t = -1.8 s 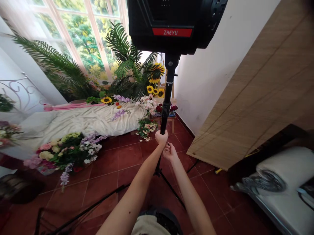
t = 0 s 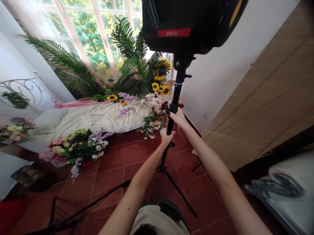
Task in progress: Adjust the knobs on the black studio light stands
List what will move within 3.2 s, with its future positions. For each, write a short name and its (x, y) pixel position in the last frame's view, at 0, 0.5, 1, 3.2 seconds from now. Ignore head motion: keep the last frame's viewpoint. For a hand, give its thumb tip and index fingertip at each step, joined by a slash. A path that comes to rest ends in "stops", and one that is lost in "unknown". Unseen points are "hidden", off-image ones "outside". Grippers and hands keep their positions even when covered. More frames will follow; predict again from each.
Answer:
black ZHEYU studio light on tripod stand: (174, 108) (171, 128) stops
left hand: (175, 132)/(173, 134) (174, 143)/(172, 141) (174, 143)/(173, 141) unknown

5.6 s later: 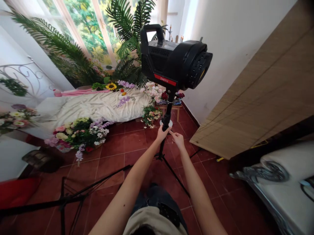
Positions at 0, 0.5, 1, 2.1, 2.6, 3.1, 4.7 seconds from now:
black dome reflector lamp on tripod stand: (27, 208) (27, 208) (27, 208) outside outside outside hidden
right hand: (170, 131)/(173, 137) (168, 134)/(170, 140) (114, 159)/(120, 158) outside outside outside outside

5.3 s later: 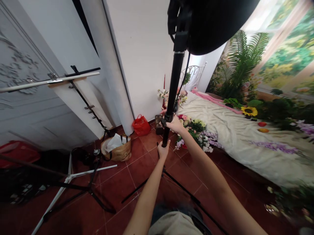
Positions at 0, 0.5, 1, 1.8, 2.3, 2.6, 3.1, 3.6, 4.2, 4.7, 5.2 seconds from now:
black dome reflector lamp on tripod stand: (169, 115) (170, 111) (171, 113) (169, 115) (169, 114) (170, 113) (171, 114) (170, 115) (171, 115) (170, 117) (178, 116)
right hand: (161, 123)/(160, 115) (160, 119)/(161, 109) (175, 147)/(172, 143) (171, 138)/(170, 137) (168, 139)/(169, 139) (172, 147)/(168, 141) unknown

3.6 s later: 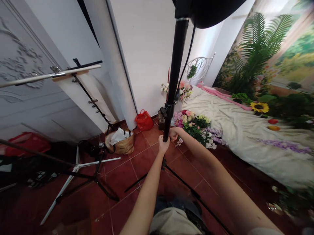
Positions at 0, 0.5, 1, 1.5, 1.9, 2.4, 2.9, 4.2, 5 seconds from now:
black dome reflector lamp on tripod stand: (169, 109) (170, 108) (169, 109) (169, 108) (170, 107) outside stops
right hand: (165, 131)/(165, 130) (172, 138)/(171, 136) (170, 136)/(174, 136) (177, 161)/(180, 163) (254, 231)/(255, 233) unknown

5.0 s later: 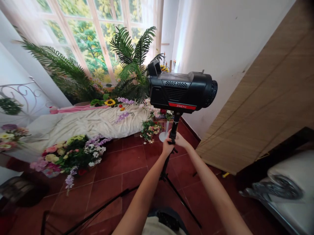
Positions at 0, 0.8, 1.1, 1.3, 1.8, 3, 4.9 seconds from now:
black ZHEYU studio light on tripod stand: (174, 132) (179, 111) (179, 109) (179, 110) (178, 113) (177, 113) (180, 112)
left hand: (175, 144)/(173, 138) (177, 140)/(174, 142) (175, 139)/(174, 142) (175, 139)/(174, 143) (175, 139)/(174, 143) (176, 139)/(174, 142) (161, 167)/(162, 167)
right hand: (167, 140)/(169, 136) (168, 117)/(173, 114) (169, 114)/(172, 111) (176, 117)/(177, 113) (178, 149)/(177, 155) (177, 152)/(181, 155) (178, 149)/(176, 159)

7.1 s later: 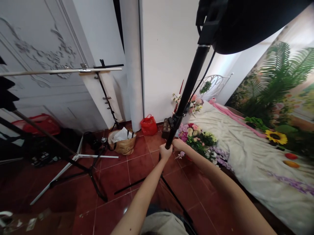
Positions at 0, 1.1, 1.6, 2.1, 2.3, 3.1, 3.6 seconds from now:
black dome reflector lamp on tripod stand: (177, 119) (177, 117) (176, 118) (177, 119) (177, 118) (182, 110) (176, 129)
left hand: (172, 145)/(171, 148) (173, 144)/(172, 147) (172, 143)/(171, 148) (173, 144)/(172, 148) (173, 144)/(172, 148) (174, 151)/(171, 149) (174, 151)/(171, 148)

